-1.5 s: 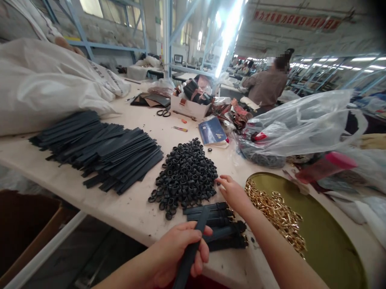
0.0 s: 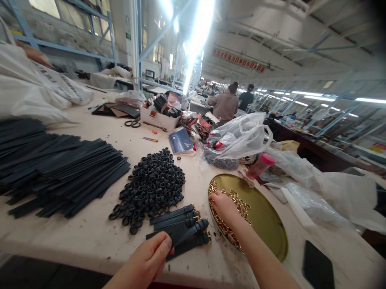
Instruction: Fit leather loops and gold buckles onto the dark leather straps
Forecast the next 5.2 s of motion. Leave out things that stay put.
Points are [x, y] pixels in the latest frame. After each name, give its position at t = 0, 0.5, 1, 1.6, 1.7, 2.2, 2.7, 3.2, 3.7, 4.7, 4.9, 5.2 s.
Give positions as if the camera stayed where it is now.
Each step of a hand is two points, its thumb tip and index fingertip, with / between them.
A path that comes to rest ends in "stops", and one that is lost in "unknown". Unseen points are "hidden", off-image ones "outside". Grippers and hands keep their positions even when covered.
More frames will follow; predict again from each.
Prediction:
dark leather strap: [168, 239] [172, 230] [159, 264] [132, 271] [132, 270] [143, 265] [145, 269] [170, 274] [170, 278] [171, 245] [171, 245] [168, 252]
gold buckle: [213, 195] [208, 201] [180, 248] [168, 239] [166, 237] [167, 232] [170, 252] [176, 269] [173, 276] [171, 241] [170, 242] [169, 250]
left hand: [173, 237]/[169, 255] [182, 229]/[182, 234] [181, 245]/[180, 245] [156, 244]/[155, 246] [154, 245]/[154, 247] [160, 239]/[162, 248] [169, 252]/[166, 255] [175, 280]/outside [179, 283]/outside [174, 247]/[170, 254] [172, 250]/[169, 257] [174, 254]/[169, 267]
right hand: [215, 201]/[211, 201] [210, 202]/[208, 204] [178, 249]/[178, 256] [170, 244]/[173, 241] [166, 241]/[171, 237] [170, 233]/[170, 239] [171, 257]/[171, 238] [182, 268]/[180, 258] [182, 267]/[179, 276] [182, 232]/[180, 247] [174, 239]/[173, 244] [176, 249]/[176, 250]

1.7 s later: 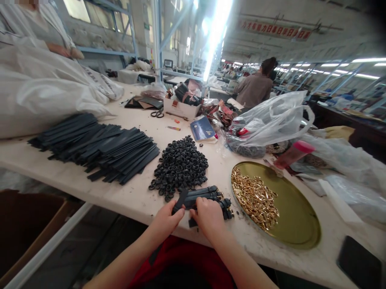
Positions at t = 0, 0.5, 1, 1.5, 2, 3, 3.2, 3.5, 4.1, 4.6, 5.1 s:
dark leather strap: [170, 222] [178, 220] [180, 222] [201, 227] [201, 230] [200, 209] [200, 209] [198, 213] [201, 226] [189, 198] [198, 193]
gold buckle: [193, 206] [194, 202] [198, 215] [206, 224] [204, 229] [199, 206] [199, 207] [198, 212] [202, 224] hidden hidden
small dark leather loop: hidden hidden hidden hidden hidden hidden hidden hidden hidden [204, 177] [209, 188]
left hand: [186, 208]/[185, 210] [190, 204]/[191, 212] [199, 213]/[196, 216] [205, 231]/[205, 243] [209, 233]/[204, 240] [203, 210]/[199, 215] [201, 213]/[199, 217] [203, 215]/[199, 224] [207, 227]/[200, 238] [196, 198]/[197, 202] [203, 193]/[202, 203]
right hand: [193, 209]/[197, 206] [197, 203]/[197, 207] [200, 218]/[199, 205] [211, 223]/[208, 218] [211, 224]/[208, 230] [208, 201]/[206, 212] [202, 205]/[201, 210] [204, 212]/[204, 213] [205, 223]/[204, 226] [206, 175]/[205, 176] [211, 186]/[212, 192]

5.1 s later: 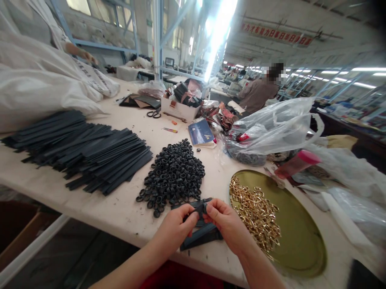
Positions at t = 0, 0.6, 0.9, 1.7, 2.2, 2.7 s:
dark leather strap: [192, 214] [198, 259] [192, 263] [192, 241] [200, 254] outside
gold buckle: hidden [198, 256] [203, 259] [210, 246] [218, 255] [232, 288]
small dark leather loop: [205, 208] [207, 262] [203, 271] [198, 243] [204, 255] [215, 288]
left hand: [197, 213]/[196, 225] [200, 264]/[203, 247] [197, 262]/[193, 253] [197, 244]/[195, 240] [206, 260]/[209, 244] outside/[221, 265]
right hand: [207, 206]/[207, 211] [224, 250]/[208, 258] [206, 267]/[196, 266] [197, 241]/[197, 245] [207, 249]/[205, 253] [218, 281]/[214, 283]

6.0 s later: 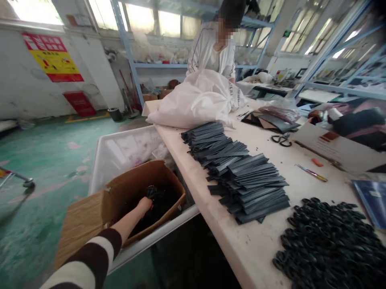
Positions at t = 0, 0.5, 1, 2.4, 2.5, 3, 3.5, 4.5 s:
dark leather strap: hidden hidden [271, 197] outside outside outside outside hidden
left hand: [160, 199]/[157, 196] [202, 184]/[199, 182] [267, 200]/[260, 199] outside outside outside unknown

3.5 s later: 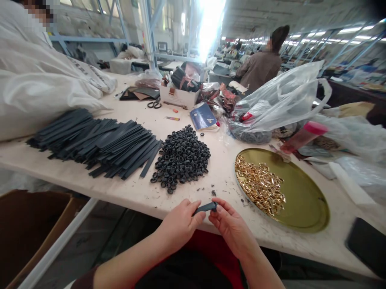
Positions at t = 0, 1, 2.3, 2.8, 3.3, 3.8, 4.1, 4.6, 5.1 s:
dark leather strap: [198, 211] [206, 217] [203, 207] [203, 218] [204, 214] [202, 211] [197, 198] [197, 184] [200, 201]
small dark leather loop: [213, 206] [207, 216] hidden hidden hidden hidden hidden hidden hidden
gold buckle: hidden hidden [220, 197] [213, 208] [204, 216] [201, 211] [195, 195] hidden hidden
small dark leather loop: hidden hidden hidden hidden hidden hidden hidden [208, 182] [212, 199]
left hand: [201, 211]/[205, 206] [207, 222]/[205, 235] [221, 198]/[215, 203] [203, 219]/[202, 230] [205, 216]/[202, 224] [205, 214]/[199, 219] [202, 199]/[200, 197] [199, 183]/[199, 191] [203, 200]/[201, 210]
right hand: [218, 206]/[215, 199] [210, 220]/[206, 216] [221, 200]/[220, 203] [218, 209]/[216, 204] [209, 207]/[207, 215] [203, 209]/[207, 212] [210, 180]/[206, 189] [210, 176]/[209, 183] [216, 194]/[213, 198]

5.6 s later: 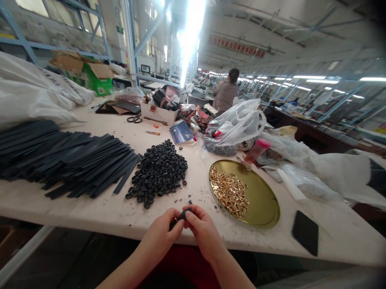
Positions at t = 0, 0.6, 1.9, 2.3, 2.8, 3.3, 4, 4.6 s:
dark leather strap: [179, 219] [173, 219] [183, 238] [183, 253] [178, 228] [189, 200] [181, 192] [181, 192]
gold buckle: hidden [178, 214] [198, 236] [200, 246] hidden hidden hidden hidden
small dark leather loop: [184, 215] [181, 218] [186, 238] [186, 252] [189, 226] [200, 202] hidden hidden
dark leather strap: [127, 174] [127, 174] [127, 174] [127, 174] [127, 174] [123, 173] [165, 211] [174, 212]
small dark leather loop: hidden hidden hidden hidden hidden hidden [183, 181] [191, 191]
left hand: [183, 220]/[184, 223] [177, 217]/[176, 213] [184, 243]/[188, 233] [183, 255]/[188, 251] [172, 224]/[174, 231] [122, 182]/[120, 185] [170, 206]/[174, 204] [174, 211]/[178, 219]
right hand: [188, 213]/[186, 210] [183, 214]/[178, 214] [189, 232]/[187, 236] [189, 243]/[187, 249] [194, 218]/[190, 217] [202, 201]/[204, 196] [184, 179]/[185, 182] [192, 190]/[193, 193]

